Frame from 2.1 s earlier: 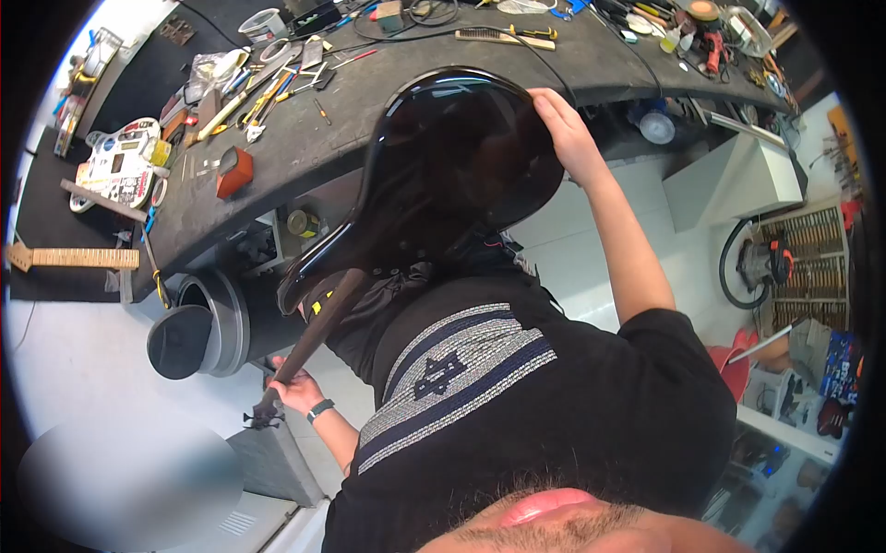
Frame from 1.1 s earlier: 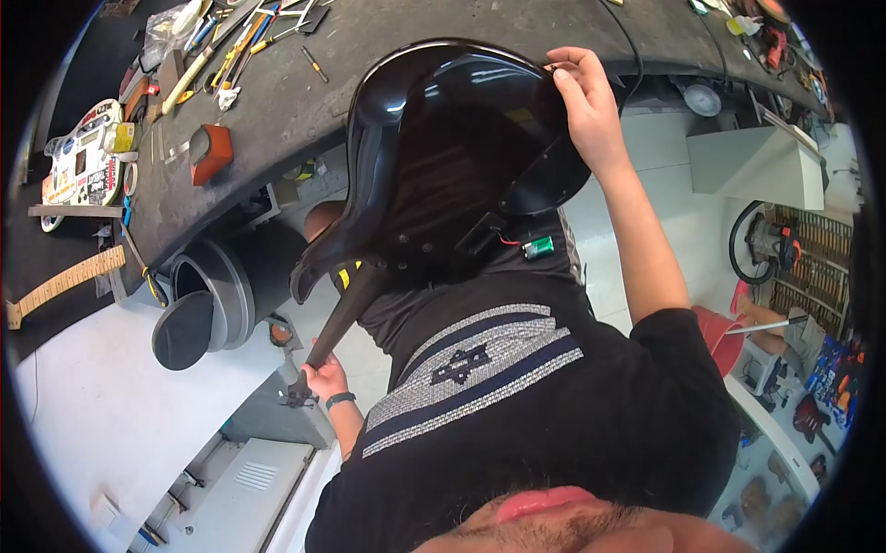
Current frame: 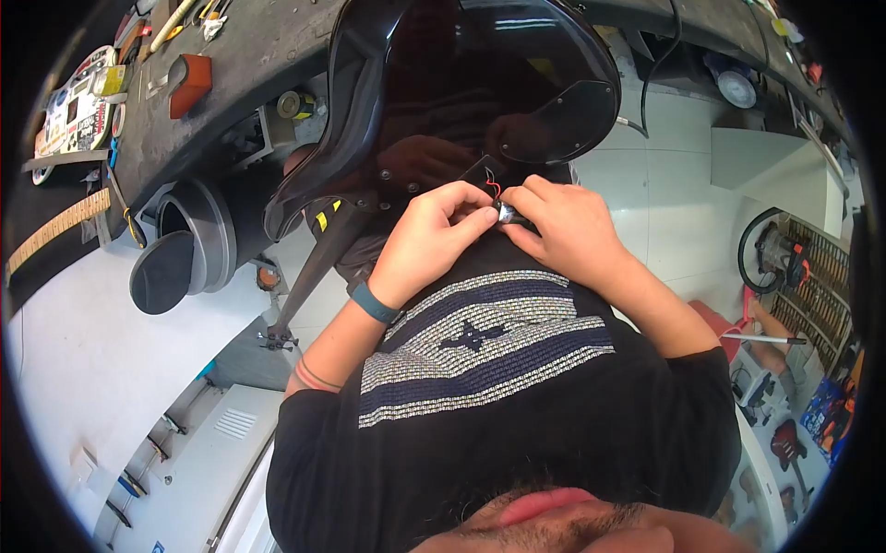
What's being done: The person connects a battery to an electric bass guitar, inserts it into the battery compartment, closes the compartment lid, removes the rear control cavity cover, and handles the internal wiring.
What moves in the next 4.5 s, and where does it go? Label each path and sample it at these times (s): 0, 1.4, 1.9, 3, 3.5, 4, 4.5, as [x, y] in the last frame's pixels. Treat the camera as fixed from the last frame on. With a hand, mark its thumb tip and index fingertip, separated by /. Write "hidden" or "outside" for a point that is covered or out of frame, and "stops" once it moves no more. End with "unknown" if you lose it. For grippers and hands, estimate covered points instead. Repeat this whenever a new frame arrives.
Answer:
green and white 9V battery: [509, 214] [499, 191] [489, 197] [485, 195] stops
battery snap connector with red and black wires: [496, 205] [483, 187] [483, 182] [482, 178] stops
left hand: [494, 217]/[491, 208] [477, 202]/[473, 189] [471, 191]/[480, 174] [473, 186]/[484, 168] [466, 187]/[475, 166] stops
right hand: [508, 230]/[515, 205] [575, 99]/[560, 97] [580, 111]/[563, 103] [533, 54]/[517, 53] [542, 62]/[525, 64] [604, 118]/[593, 110] [604, 119]/[605, 120]

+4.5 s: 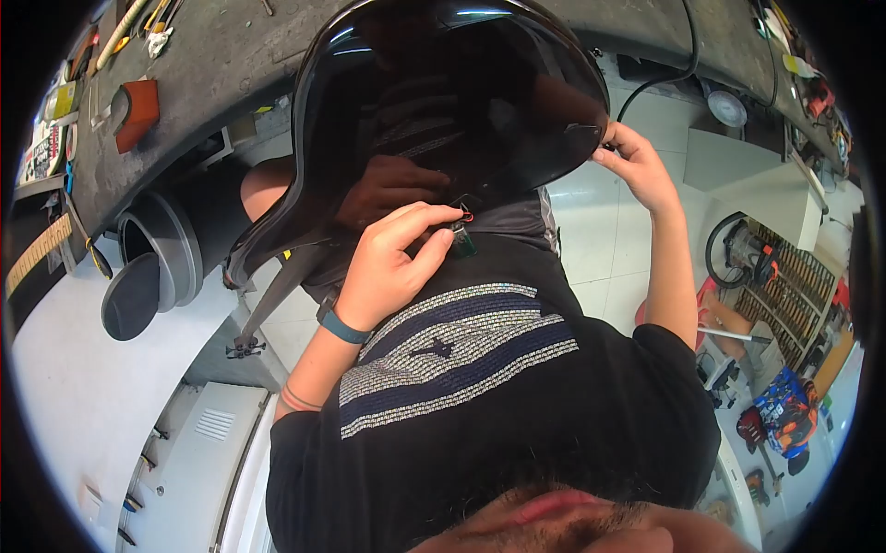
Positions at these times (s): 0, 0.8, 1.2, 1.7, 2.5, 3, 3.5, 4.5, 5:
green and white 9V battery: [462, 242] [461, 240] [460, 242] [458, 240] [455, 242] [447, 248] [450, 255] [465, 241] [479, 232]

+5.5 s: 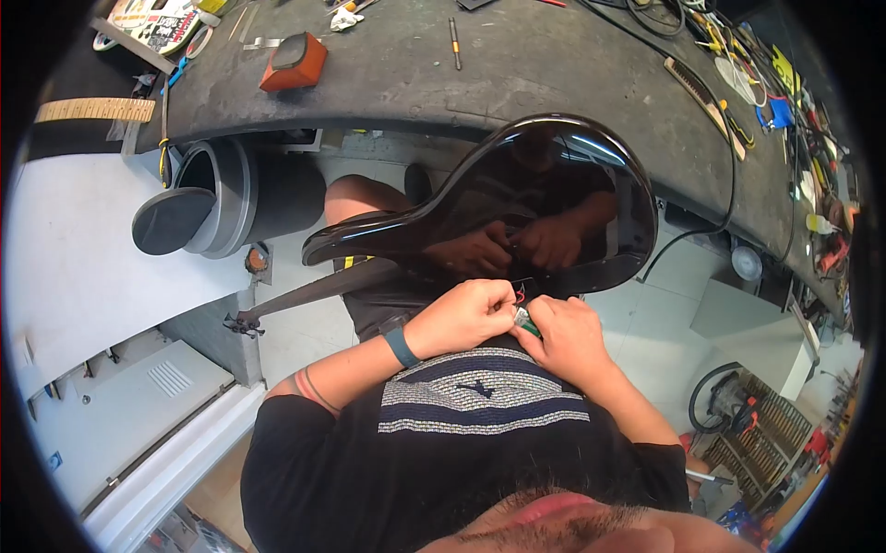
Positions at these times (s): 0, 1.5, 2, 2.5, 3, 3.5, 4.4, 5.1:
green and white 9V battery: [526, 322] [646, 128] [664, 90] [664, 90] hidden hidden hidden hidden
white and green Akari 9V battery: hidden [823, 219] [808, 182] [809, 187] [613, 297] [542, 322] [533, 324] [528, 332]
battery snap connector with red and black wires: [518, 307] [517, 298] [519, 299] [514, 299] [517, 304] [522, 310] [518, 316] [514, 327]
left hand: [514, 313]/[504, 315] [515, 306]/[515, 304] [515, 311]/[517, 304] [511, 312]/[510, 299] [509, 307]/[510, 299] [511, 311]/[515, 300] [513, 315]/[511, 310] [515, 324]/[511, 321]
right hand: [511, 333]/[538, 323] [664, 140]/[671, 117] [789, 176]/[794, 172] [807, 186]/[816, 189] [604, 309]/[613, 277] [532, 332]/[539, 308] [524, 336]/[530, 313] [522, 343]/[521, 321]

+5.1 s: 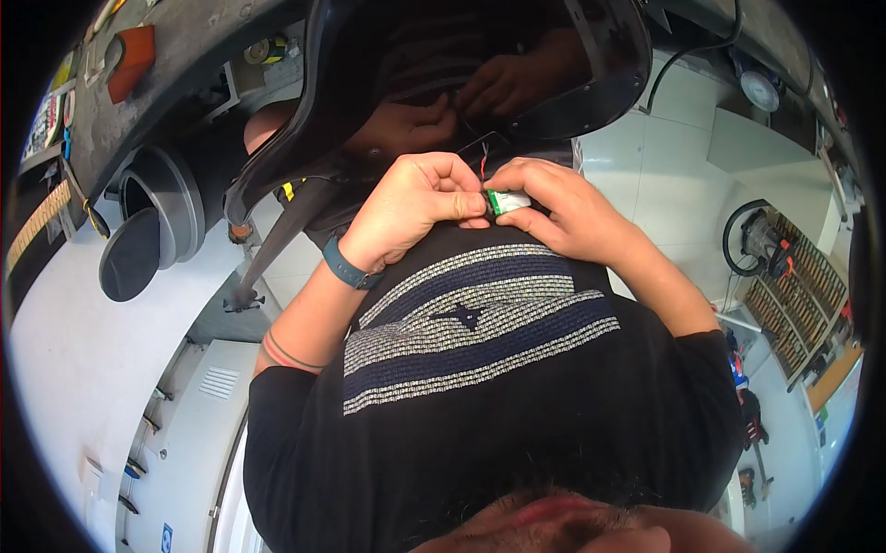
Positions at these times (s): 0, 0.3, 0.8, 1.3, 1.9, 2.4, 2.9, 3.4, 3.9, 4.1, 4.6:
white and green Akari 9V battery: [508, 202] [507, 190] [506, 195] [491, 186] [483, 176] [477, 167] [476, 170] [471, 164] [476, 153] stops
battery snap connector with red and black wires: [486, 200] [483, 187] [483, 189] [470, 174] hidden hidden hidden hidden hidden hidden hidden
left hand: [485, 196]/[480, 194] [479, 184]/[484, 182] [477, 182]/[484, 183] [476, 196]/[475, 167] [463, 184]/[490, 155] [473, 198]/[463, 176] [473, 194]/[460, 173] [454, 181]/[456, 169] [451, 168]/[461, 160] [450, 168]/[462, 162] [450, 170]/[474, 162]
right hand: [502, 219]/[492, 190] [500, 210]/[495, 179] [500, 212]/[511, 182] [539, 158]/[539, 137] [652, 26]/[633, 32] [675, 60]/[673, 42] [495, 168]/[474, 151] [498, 168]/[481, 152] [486, 160]/[480, 147] [482, 151]/[478, 120] [492, 145]/[487, 102]

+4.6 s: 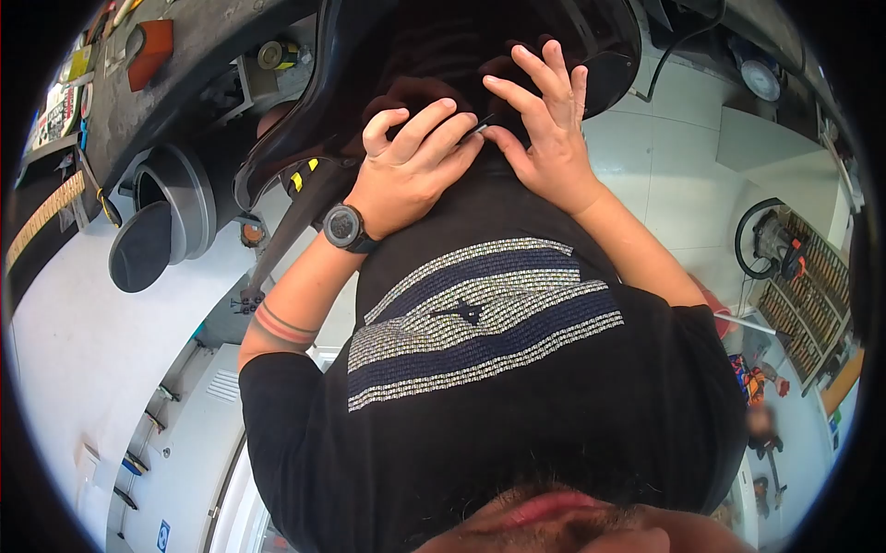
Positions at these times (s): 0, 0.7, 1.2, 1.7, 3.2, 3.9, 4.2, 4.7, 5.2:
white and green Akari 9V battery: [478, 130] [485, 136] [484, 148] [475, 148] [474, 167] [470, 176] [472, 168] [476, 149] [476, 147]
left hand: [452, 153]/[475, 144] [480, 136]/[451, 46] [489, 129]/[456, 31] [456, 170]/[464, 148] [449, 169]/[468, 159] [451, 166]/[463, 162] [457, 172]/[468, 161] [464, 168]/[471, 146] [462, 171]/[474, 146]
right hand: [492, 128]/[483, 81] [547, 95]/[619, 42] [578, 94]/[641, 61] [501, 177]/[490, 143] [495, 177]/[482, 138] [483, 191]/[482, 169] [487, 181]/[492, 165] [490, 157]/[498, 152] [488, 146]/[503, 148]

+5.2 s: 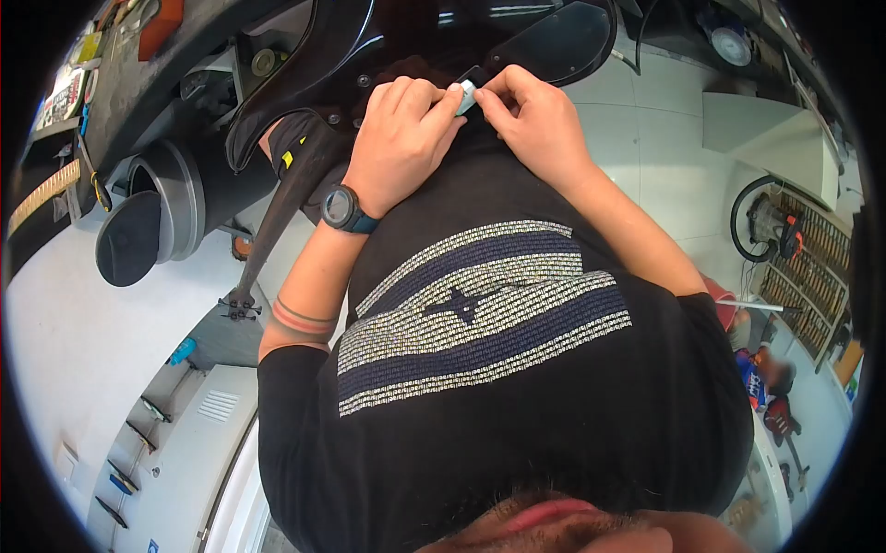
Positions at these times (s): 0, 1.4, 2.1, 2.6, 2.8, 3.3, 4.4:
white and green Akari 9V battery: [465, 97] [465, 92] [460, 94] [449, 108] [447, 108] [457, 103] [436, 155]
left hand: [453, 123]/[464, 90] [456, 114]/[464, 94] [450, 105]/[446, 102] [409, 104]/[414, 99] [407, 107]/[411, 100] [454, 128]/[442, 98] [448, 123]/[448, 103]
right hand: [477, 96]/[492, 100] [474, 89]/[493, 96] [471, 96]/[485, 91] [469, 111]/[450, 95] [468, 109]/[445, 92] [470, 119]/[462, 97] [485, 113]/[471, 99]

